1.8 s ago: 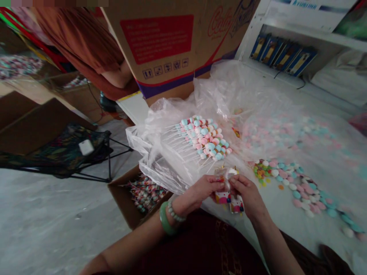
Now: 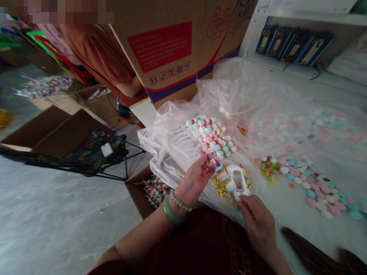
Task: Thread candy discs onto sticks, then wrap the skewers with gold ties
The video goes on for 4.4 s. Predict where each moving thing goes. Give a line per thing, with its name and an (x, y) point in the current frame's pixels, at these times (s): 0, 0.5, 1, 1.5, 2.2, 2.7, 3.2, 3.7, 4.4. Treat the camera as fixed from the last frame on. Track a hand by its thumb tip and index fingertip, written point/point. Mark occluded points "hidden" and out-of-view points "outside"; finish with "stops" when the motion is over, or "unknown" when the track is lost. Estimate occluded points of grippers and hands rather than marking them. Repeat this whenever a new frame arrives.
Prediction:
pastel candy skewer: (226, 180) (224, 177) (220, 177) (218, 176) (216, 175) (219, 176) (218, 175) (216, 175) (220, 174)
left hand: (207, 154)/(210, 154) (215, 159)/(218, 159) (212, 159)/(216, 164) (209, 158)/(214, 161) (209, 157)/(210, 156) (212, 157)/(214, 156) (212, 158)/(214, 160) (210, 157)/(213, 160) (213, 158)/(214, 161)
right hand: (241, 204)/(237, 202) (235, 199)/(233, 203) (233, 197)/(230, 199) (228, 197)/(227, 199) (229, 192)/(228, 194) (229, 195)/(227, 198) (228, 194)/(225, 197) (225, 196)/(224, 197) (231, 189)/(227, 191)

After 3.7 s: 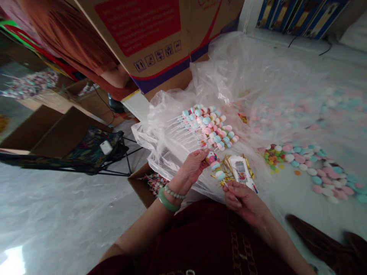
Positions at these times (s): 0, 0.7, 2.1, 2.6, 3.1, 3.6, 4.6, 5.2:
clear printed candy wrapper: (209, 154) (211, 155) (206, 160) (206, 161) (207, 161) (207, 161) (210, 161) (212, 159)
left hand: (210, 149)/(214, 152) (213, 150)/(215, 153) (209, 154)/(210, 151) (206, 156)/(210, 157) (210, 158)/(212, 159) (208, 156)/(210, 155) (211, 156)/(213, 154) (214, 156)/(215, 154)
right hand: (228, 189)/(226, 190) (233, 181)/(230, 183) (231, 185)/(227, 183) (229, 186)/(230, 188) (228, 184)/(229, 187) (229, 186)/(225, 187) (229, 187)/(223, 187) (228, 189)/(222, 188)

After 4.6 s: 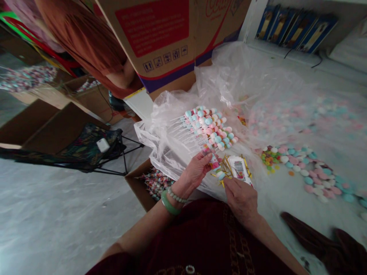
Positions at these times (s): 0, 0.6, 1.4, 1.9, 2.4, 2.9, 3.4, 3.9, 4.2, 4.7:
clear printed candy wrapper: (212, 159) (214, 158) (217, 159) (217, 160) (213, 155) (209, 151) (206, 159) (213, 190) (232, 195) (204, 178)
pastel candy skewer: (217, 169) (217, 169) (219, 162) (218, 161) (213, 155) (209, 152) (207, 160) (213, 192) (231, 196) (204, 178)
left hand: (213, 154)/(215, 153) (216, 155)/(216, 153) (218, 156)/(220, 154) (221, 157)/(225, 160) (217, 156)/(220, 158) (224, 161)/(224, 167) (221, 168)/(225, 171) (219, 213)/(219, 221) (220, 207)/(218, 213) (199, 192)/(198, 199)
right hand: (228, 184)/(223, 184) (227, 186)/(221, 186) (228, 177)/(227, 179) (226, 173)/(225, 177) (223, 172)/(221, 172) (226, 171)/(219, 167) (219, 178)/(216, 178) (221, 208)/(220, 197) (227, 196)/(229, 192) (219, 160)/(215, 162)

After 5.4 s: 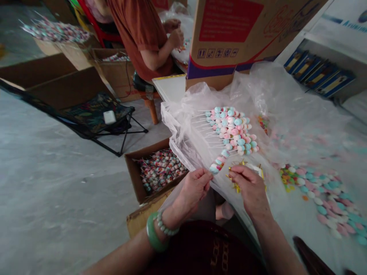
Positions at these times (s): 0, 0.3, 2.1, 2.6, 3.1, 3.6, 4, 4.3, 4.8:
clear printed candy wrapper: (218, 163) (234, 175) (215, 217) (193, 199) hidden hidden hidden hidden hidden
pastel candy skewer: (218, 163) (234, 175) (215, 217) (193, 199) hidden hidden hidden hidden hidden
gold twist tie: (231, 173) (223, 179) (230, 200) (199, 200) hidden hidden hidden hidden hidden
clear printed candy wrapper: hidden hidden (257, 184) (257, 184) (258, 185) (262, 188) (240, 179) (224, 171) (208, 164)
left hand: (214, 174)/(210, 183) (226, 187)/(222, 197) (227, 198)/(233, 231) unknown
right hand: (229, 173)/(226, 173) (228, 187)/(222, 181) (231, 204)/(229, 206) (223, 206)/(219, 208) (267, 194)/(264, 194) (271, 194)/(269, 195) (249, 187)/(249, 191) (243, 172)/(239, 174) (240, 152)/(240, 155)

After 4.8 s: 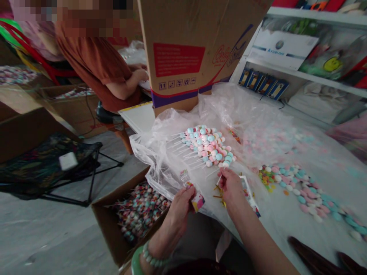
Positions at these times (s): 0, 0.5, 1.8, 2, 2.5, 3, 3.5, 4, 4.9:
clear printed candy wrapper: (192, 192) (196, 182) (229, 209) (229, 205) (201, 185) (212, 187) (216, 190) (216, 191) (211, 193)
pastel candy skewer: (227, 163) (229, 205) (240, 189) (247, 185) (229, 206) (226, 210) (227, 208) (226, 208) (223, 210)
left hand: (196, 187)/(198, 194) (197, 179)/(199, 180) (239, 204)/(236, 205) (228, 198)/(228, 200) (202, 181)/(208, 184) (214, 187)/(216, 189) (222, 193)/(222, 195) (219, 191)/(221, 196) (214, 191)/(218, 200)
right hand: (221, 169)/(222, 171) (243, 232)/(239, 227) (241, 204)/(240, 208) (246, 206)/(244, 209) (244, 235)/(240, 233) (240, 232)/(236, 229) (234, 227)/(232, 230) (231, 225)/(230, 229) (231, 226)/(227, 229)

